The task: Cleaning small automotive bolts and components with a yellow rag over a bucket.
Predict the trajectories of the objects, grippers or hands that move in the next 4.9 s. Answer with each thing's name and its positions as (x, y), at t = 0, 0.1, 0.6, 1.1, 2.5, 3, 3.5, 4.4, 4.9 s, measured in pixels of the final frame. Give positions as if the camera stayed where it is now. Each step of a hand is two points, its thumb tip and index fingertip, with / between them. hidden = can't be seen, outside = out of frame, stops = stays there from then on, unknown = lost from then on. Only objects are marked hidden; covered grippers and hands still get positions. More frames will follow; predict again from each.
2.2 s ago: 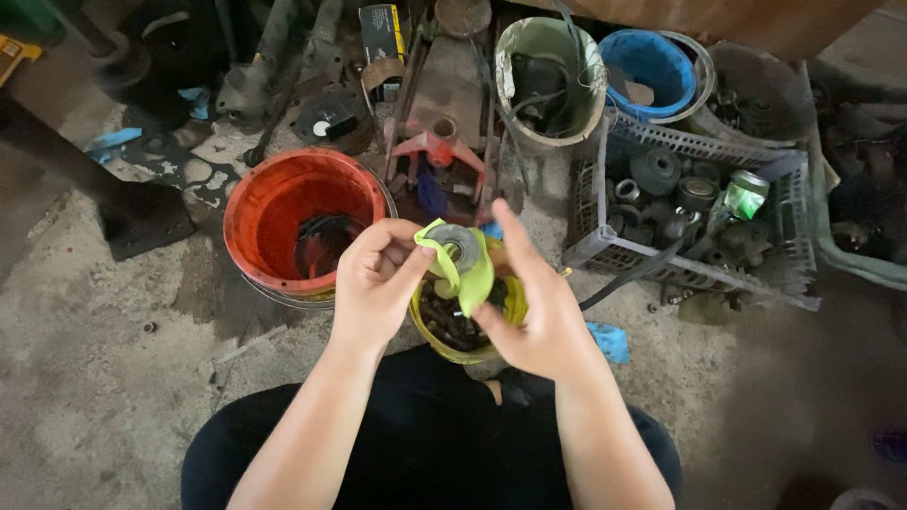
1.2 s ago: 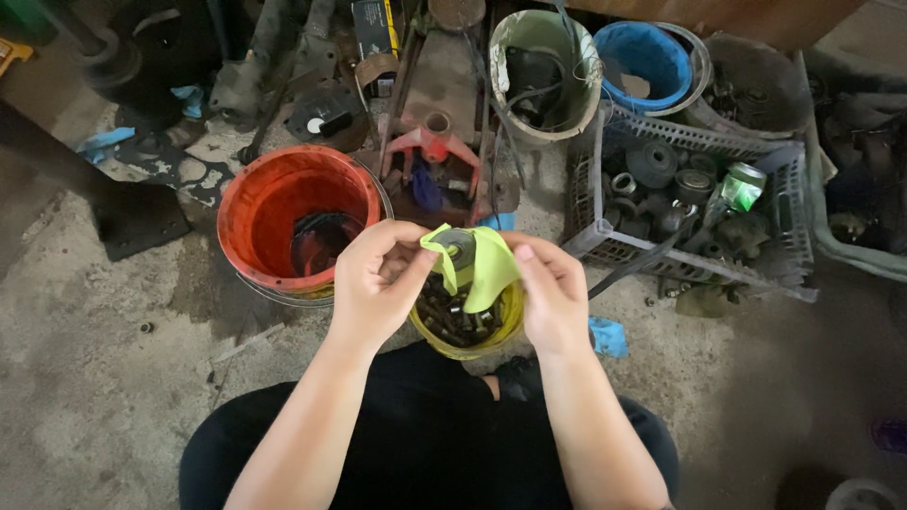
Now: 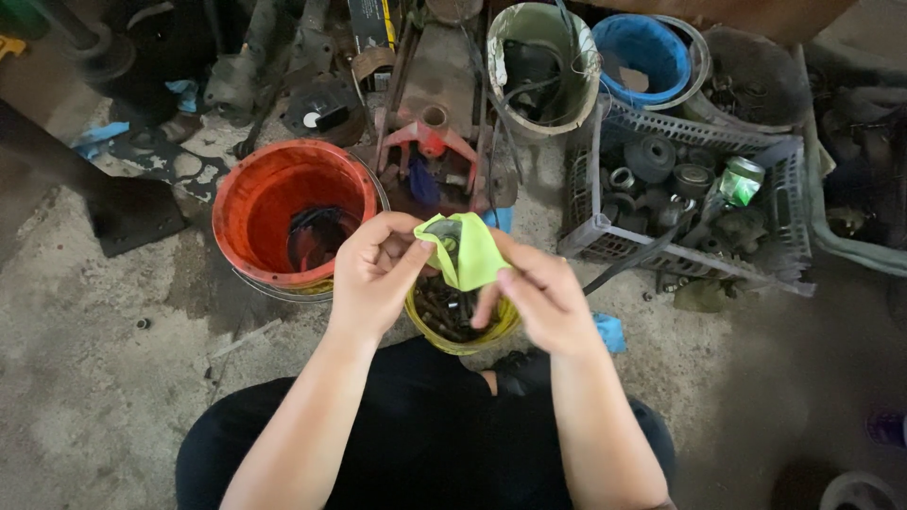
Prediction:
yellow-green rag: (471, 255) (463, 252) (452, 256) (454, 269) (454, 257) (452, 253) (471, 255) stops
large metal washer: (445, 232) (440, 228) (434, 225) (453, 244) (451, 239) (451, 238) (469, 244) stops
left hand: (427, 240)/(429, 233) (428, 239)/(429, 231) (426, 241)/(427, 229) (435, 252)/(433, 240) (431, 246)/(428, 240) (429, 246)/(428, 238) (448, 256)/(452, 234) (440, 244)/(442, 232) (444, 250)/(447, 235)
right hand: (496, 278)/(475, 233) (477, 286)/(465, 230) (485, 277)/(467, 257) (471, 263)/(474, 248) (480, 257)/(477, 242) (477, 259)/(474, 241) (484, 254)/(483, 243) stops

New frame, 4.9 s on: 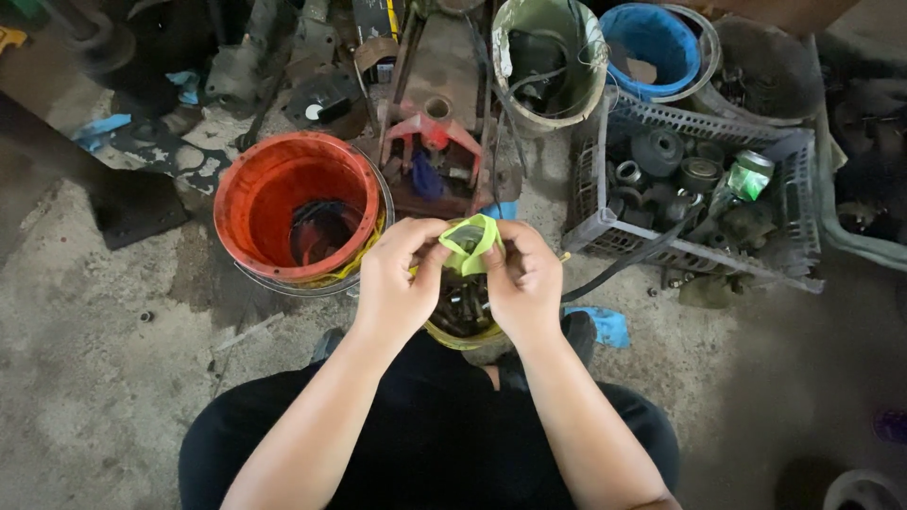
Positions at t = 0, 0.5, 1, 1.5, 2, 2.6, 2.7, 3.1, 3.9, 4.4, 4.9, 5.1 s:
left hand: (446, 245)/(449, 230) (433, 243)/(439, 228) (449, 243)/(448, 214) (441, 245)/(459, 219) (447, 247)/(446, 225) (430, 236)/(442, 224) (433, 237)/(447, 219) (443, 248)/(449, 230) (444, 246)/(445, 224) (444, 243)/(445, 224) (439, 241)/(442, 229) (435, 238)/(437, 225)
right hand: (485, 242)/(482, 232) (464, 253)/(464, 236) (493, 232)/(489, 235) (483, 237)/(485, 234) (485, 236)/(488, 236) (472, 243)/(474, 243) (473, 243)/(473, 238) (472, 244)/(476, 242) (492, 234)/(494, 221) (491, 234)/(493, 222) (488, 237)/(489, 237) (477, 244)/(478, 232)

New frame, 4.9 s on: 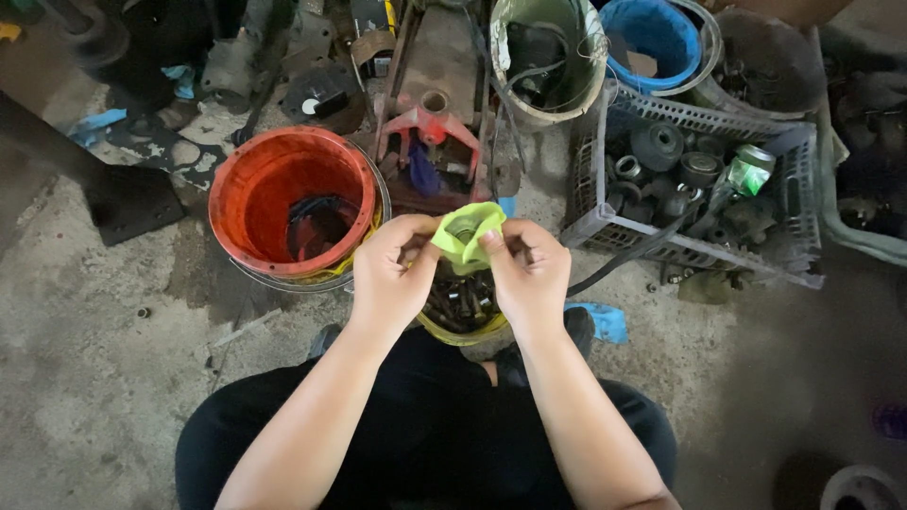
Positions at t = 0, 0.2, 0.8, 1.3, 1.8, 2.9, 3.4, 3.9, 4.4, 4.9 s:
yellow-green rag: (466, 241) (461, 241) (457, 241) (453, 232) (444, 236) (460, 250) (457, 244) (443, 255) (444, 254) (427, 254)
large metal washer: (465, 228) (459, 227) (455, 232) (453, 229) (447, 229) (465, 243) (456, 230) (440, 238) (437, 230) (428, 225)
left hand: (439, 237)/(442, 225) (435, 234)/(437, 220) (432, 240)/(441, 223) (429, 227)/(429, 209) (422, 221)/(421, 207) (437, 235)/(439, 220) (449, 265)/(448, 203) (455, 272)/(435, 211) (437, 245)/(430, 205) (408, 217)/(440, 236)
right hand: (487, 232)/(489, 233) (477, 240)/(478, 228) (470, 241)/(473, 233) (493, 225)/(476, 219) (476, 241)/(451, 222) (493, 259)/(458, 226) (495, 248)/(460, 237) (465, 266)/(442, 253) (466, 247)/(440, 242) (439, 267)/(438, 265)

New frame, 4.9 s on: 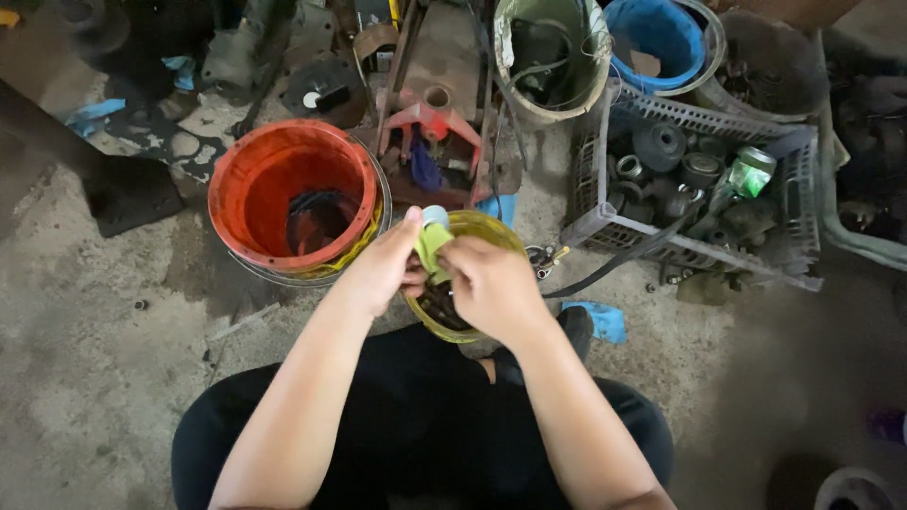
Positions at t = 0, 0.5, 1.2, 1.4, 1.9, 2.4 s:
yellow-green rag: (432, 248) (440, 246) (451, 243) (447, 243) (471, 237) (455, 244)
large metal washer: (434, 218) (433, 219) (441, 212) (419, 205) (442, 217) (462, 228)
left hand: (413, 210)/(444, 230) (431, 229)/(445, 204) (421, 218)/(447, 207) (402, 207)/(438, 200) (428, 235)/(444, 185) (448, 239)/(447, 182)
right hand: (444, 261)/(443, 259) (450, 256)/(436, 261) (466, 245)/(456, 231) (483, 235)/(459, 225) (510, 225)/(470, 228) (476, 244)/(470, 234)

